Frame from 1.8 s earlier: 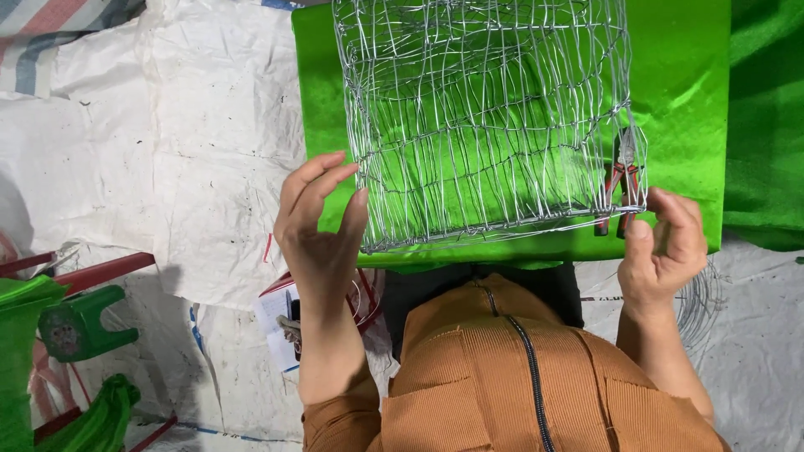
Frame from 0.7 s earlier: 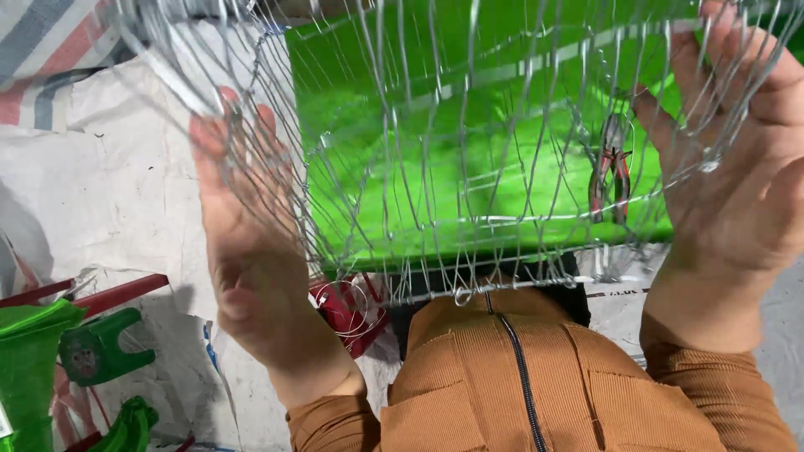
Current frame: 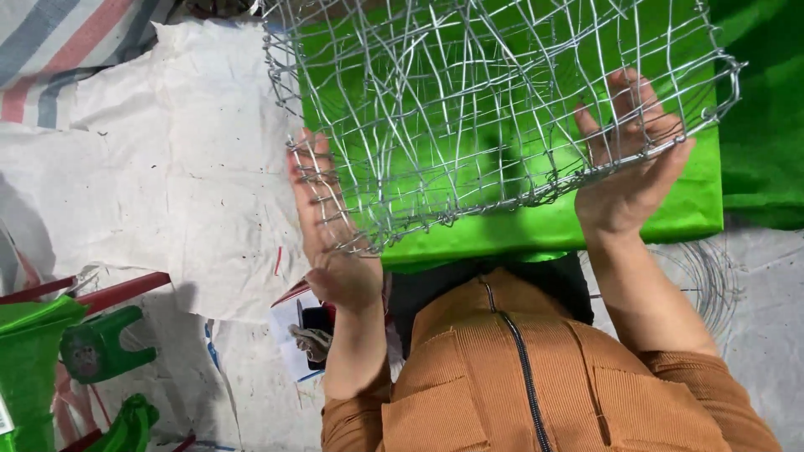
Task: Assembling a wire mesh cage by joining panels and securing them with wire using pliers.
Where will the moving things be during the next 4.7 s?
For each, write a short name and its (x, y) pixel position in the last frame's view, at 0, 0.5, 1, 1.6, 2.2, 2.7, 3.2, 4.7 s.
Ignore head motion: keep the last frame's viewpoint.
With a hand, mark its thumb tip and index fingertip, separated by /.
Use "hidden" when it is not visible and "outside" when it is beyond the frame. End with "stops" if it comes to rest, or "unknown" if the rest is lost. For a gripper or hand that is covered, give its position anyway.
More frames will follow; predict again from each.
wire mesh cage: (477, 94) (467, 94) (460, 97) (456, 102) (455, 105) (456, 103) (456, 101) (460, 97)
left hand: (303, 276)/(288, 166) (328, 247)/(320, 166) (356, 261)/(337, 184) (398, 260)/(327, 189) (405, 258)/(330, 192) (406, 257)/(331, 194) (407, 254)/(336, 191) (464, 239)/(419, 194)
right hand: (686, 144)/(637, 115) (648, 135)/(598, 102) (626, 126)/(590, 135) (618, 127)/(587, 135) (618, 134)/(587, 138) (618, 134)/(588, 122) (621, 132)/(588, 121) (653, 132)/(623, 132)

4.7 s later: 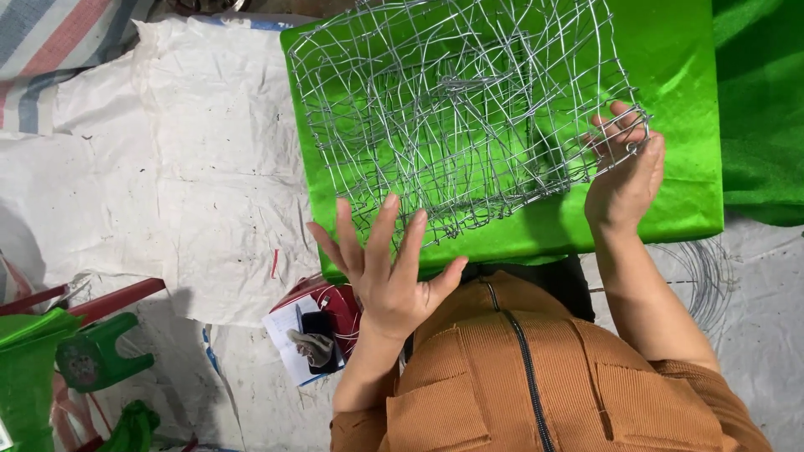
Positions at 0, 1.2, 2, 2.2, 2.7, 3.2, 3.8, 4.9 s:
left hand: (468, 260)/(421, 216) (466, 231)/(439, 197) (465, 234)/(442, 200) (465, 233)/(447, 201) (466, 233)/(447, 198) (465, 234)/(445, 201) (463, 235)/(436, 206) (441, 205)/(440, 201)
right hand: (657, 141)/(625, 139) (635, 170)/(673, 133) (465, 80)/(471, 79) (462, 88)/(461, 57) (465, 86)/(447, 64) (465, 90)/(448, 65) (444, 91)/(446, 67) (462, 213)/(471, 201)

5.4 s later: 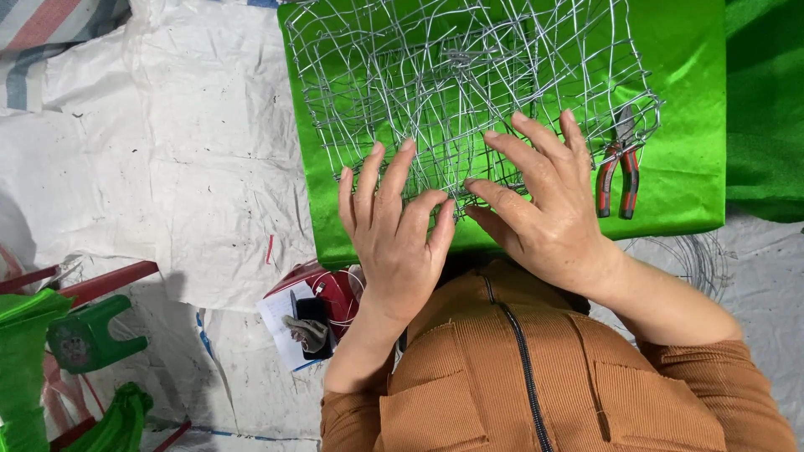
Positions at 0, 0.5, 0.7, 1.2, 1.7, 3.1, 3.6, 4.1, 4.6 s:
left hand: (449, 191)/(442, 199) (460, 211)/(442, 199) (460, 213)/(444, 199) (459, 214)/(446, 200) (456, 222)/(444, 201) (453, 229)/(443, 176) (447, 220)/(446, 184) (452, 232)/(440, 178) (443, 183)/(432, 136)
right hand: (466, 197)/(474, 185) (460, 205)/(473, 186) (463, 198)/(474, 188) (463, 194)/(473, 188) (460, 193)/(470, 190) (462, 196)/(471, 177) (461, 192)/(467, 179) (467, 193)/(476, 175) (459, 177)/(476, 149)

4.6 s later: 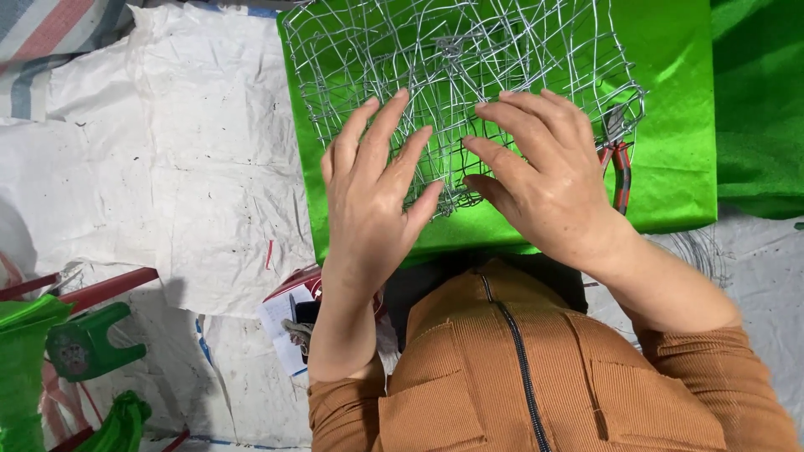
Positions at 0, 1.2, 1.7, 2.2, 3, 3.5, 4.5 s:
left hand: (439, 177)/(428, 131) (440, 165)/(434, 137) (434, 169)/(425, 137) (431, 204)/(423, 201) unknown
right hand: (456, 171)/(471, 142) (462, 148)/(473, 140) (481, 177)/(488, 163) (477, 187)/(485, 175) (452, 182)/(466, 177) (463, 187)/(469, 169) (449, 183)/(450, 184)

